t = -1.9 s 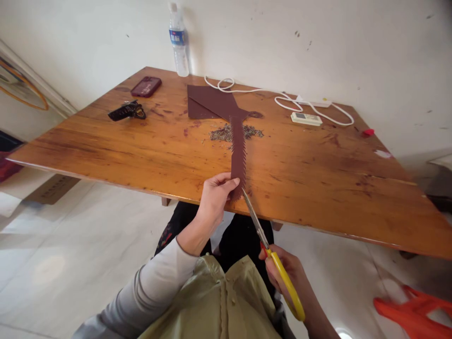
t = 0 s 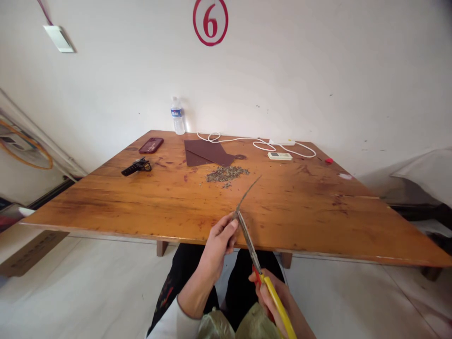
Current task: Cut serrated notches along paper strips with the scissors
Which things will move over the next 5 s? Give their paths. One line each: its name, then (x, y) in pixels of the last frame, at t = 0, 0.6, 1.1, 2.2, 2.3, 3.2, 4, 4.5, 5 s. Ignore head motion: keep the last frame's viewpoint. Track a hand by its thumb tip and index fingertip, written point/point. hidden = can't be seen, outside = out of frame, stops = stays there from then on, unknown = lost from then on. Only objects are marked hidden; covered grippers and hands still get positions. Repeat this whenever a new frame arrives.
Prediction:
serrated sandpaper strip: (242, 200) (234, 206) (233, 209) (234, 209) (234, 209) (233, 209) stops
left hand: (241, 220)/(241, 219) (238, 218)/(235, 218) (238, 215)/(234, 220) (234, 217)/(233, 218) (234, 217)/(233, 219) (235, 217)/(234, 220) (234, 216)/(232, 219) stops

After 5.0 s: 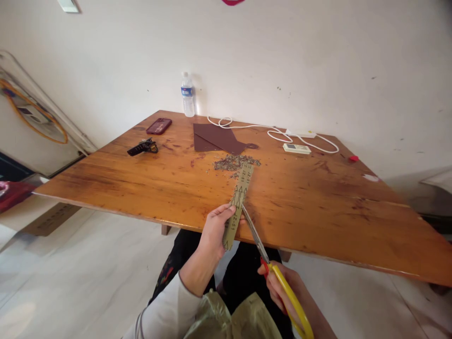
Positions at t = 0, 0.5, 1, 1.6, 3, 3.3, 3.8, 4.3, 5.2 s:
scissors with red and yellow handles: (268, 263) (270, 263) (269, 263) (259, 261) hidden (268, 257) (259, 258) (258, 258) (270, 257)
right hand: (267, 270)/(258, 278) (269, 267)/(261, 278) (267, 267)/(260, 279) (256, 267)/(251, 281) unknown

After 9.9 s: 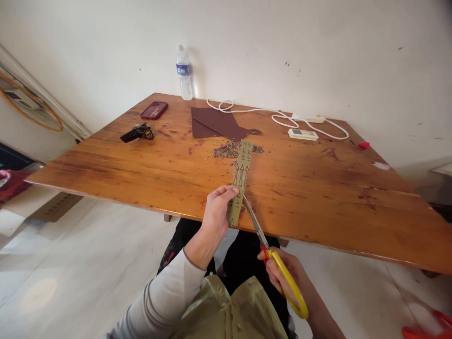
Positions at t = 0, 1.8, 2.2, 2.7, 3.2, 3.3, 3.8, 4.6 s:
serrated sandpaper strip: (240, 181) (239, 179) (239, 180) (239, 179) (238, 179) (236, 179) (249, 185) (242, 182)
scissors with red and yellow handles: (268, 249) hidden (268, 251) (261, 252) (260, 255) (260, 258) (285, 204) (268, 194)
left hand: (243, 189)/(237, 194) (242, 188)/(236, 194) (241, 188)/(236, 194) (242, 188)/(237, 193) (241, 188)/(236, 193) (240, 188)/(235, 192) (254, 192)/(244, 194) (253, 147)/(246, 156)

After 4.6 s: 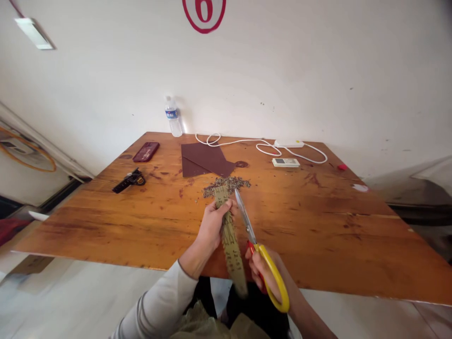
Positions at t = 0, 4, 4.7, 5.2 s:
scissors with red and yellow handles: (256, 245) (255, 222) stops
right hand: (253, 250)/(251, 266) (251, 238)/(243, 231) (249, 235)/(241, 230) (247, 235)/(239, 230)

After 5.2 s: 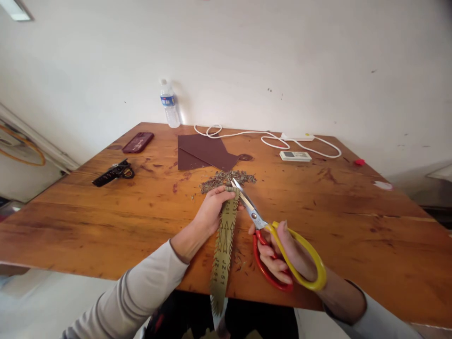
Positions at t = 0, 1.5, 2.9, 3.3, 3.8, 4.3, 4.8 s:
serrated sandpaper strip: (225, 245) (225, 242) (242, 250) (229, 247) (213, 240) (204, 234) (209, 240)

